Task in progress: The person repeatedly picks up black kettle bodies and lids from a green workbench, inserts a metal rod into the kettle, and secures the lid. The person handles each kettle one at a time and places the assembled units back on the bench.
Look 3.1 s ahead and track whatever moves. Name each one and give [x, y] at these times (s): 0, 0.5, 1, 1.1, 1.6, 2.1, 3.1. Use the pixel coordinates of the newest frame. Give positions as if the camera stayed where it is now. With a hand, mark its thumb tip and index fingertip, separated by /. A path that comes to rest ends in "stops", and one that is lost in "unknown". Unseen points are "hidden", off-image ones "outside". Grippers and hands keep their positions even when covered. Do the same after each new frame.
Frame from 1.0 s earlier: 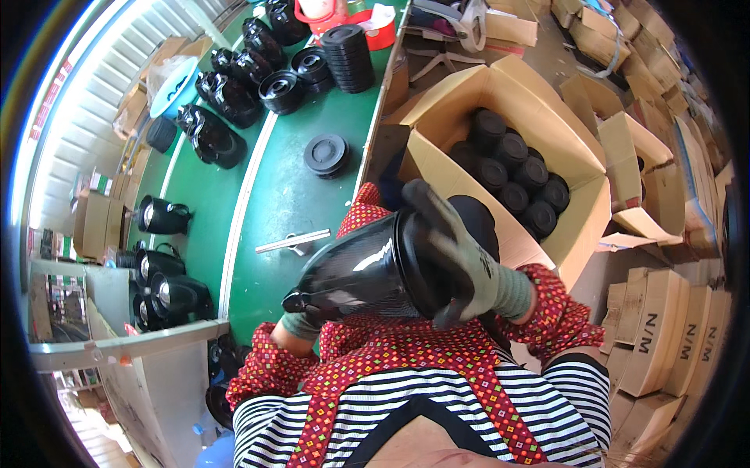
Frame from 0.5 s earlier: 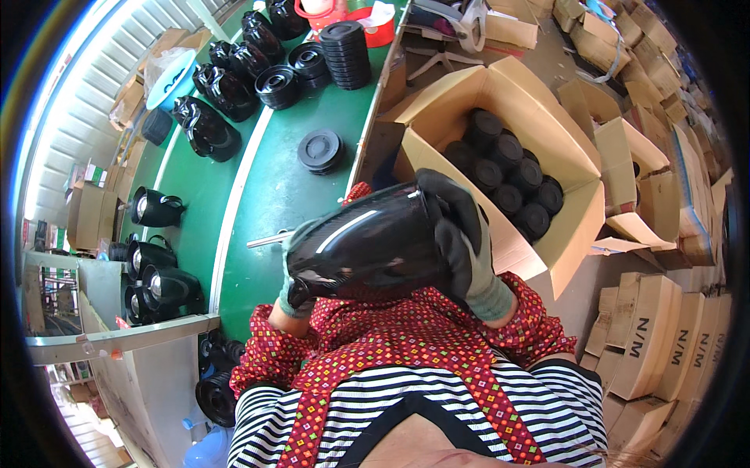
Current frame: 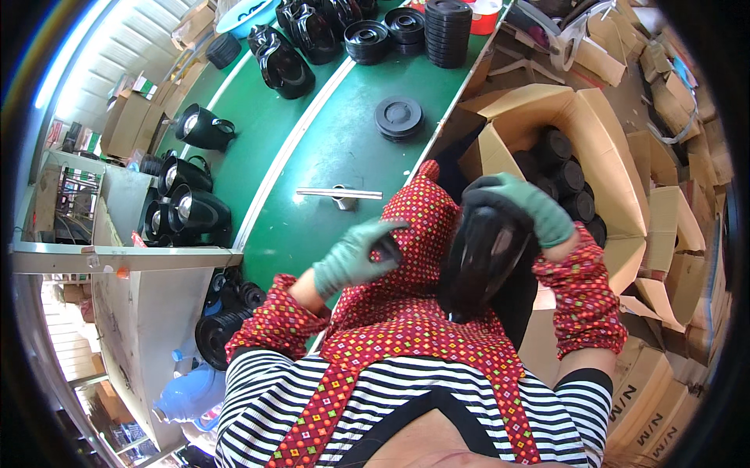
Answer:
glossy black kettle body: [486, 252] [464, 249] [481, 249] [475, 244] [442, 221] stops
metal T-handle socket wrench: [341, 194] [366, 176] [505, 150] [503, 151] [493, 155] [485, 164] [470, 170]
left hand: [392, 266]/[406, 228] [329, 202]/[339, 179] [479, 244]/[507, 180] [507, 246]/[533, 201] [540, 248]/[546, 212] [444, 224]/[477, 232] [451, 204]/[461, 189]
right hand: [481, 207]/[464, 202] [466, 190]/[449, 173] [470, 163]/[457, 153] [465, 172]/[446, 170] [458, 196]/[440, 190] [478, 224]/[486, 207] [474, 229]/[480, 182]

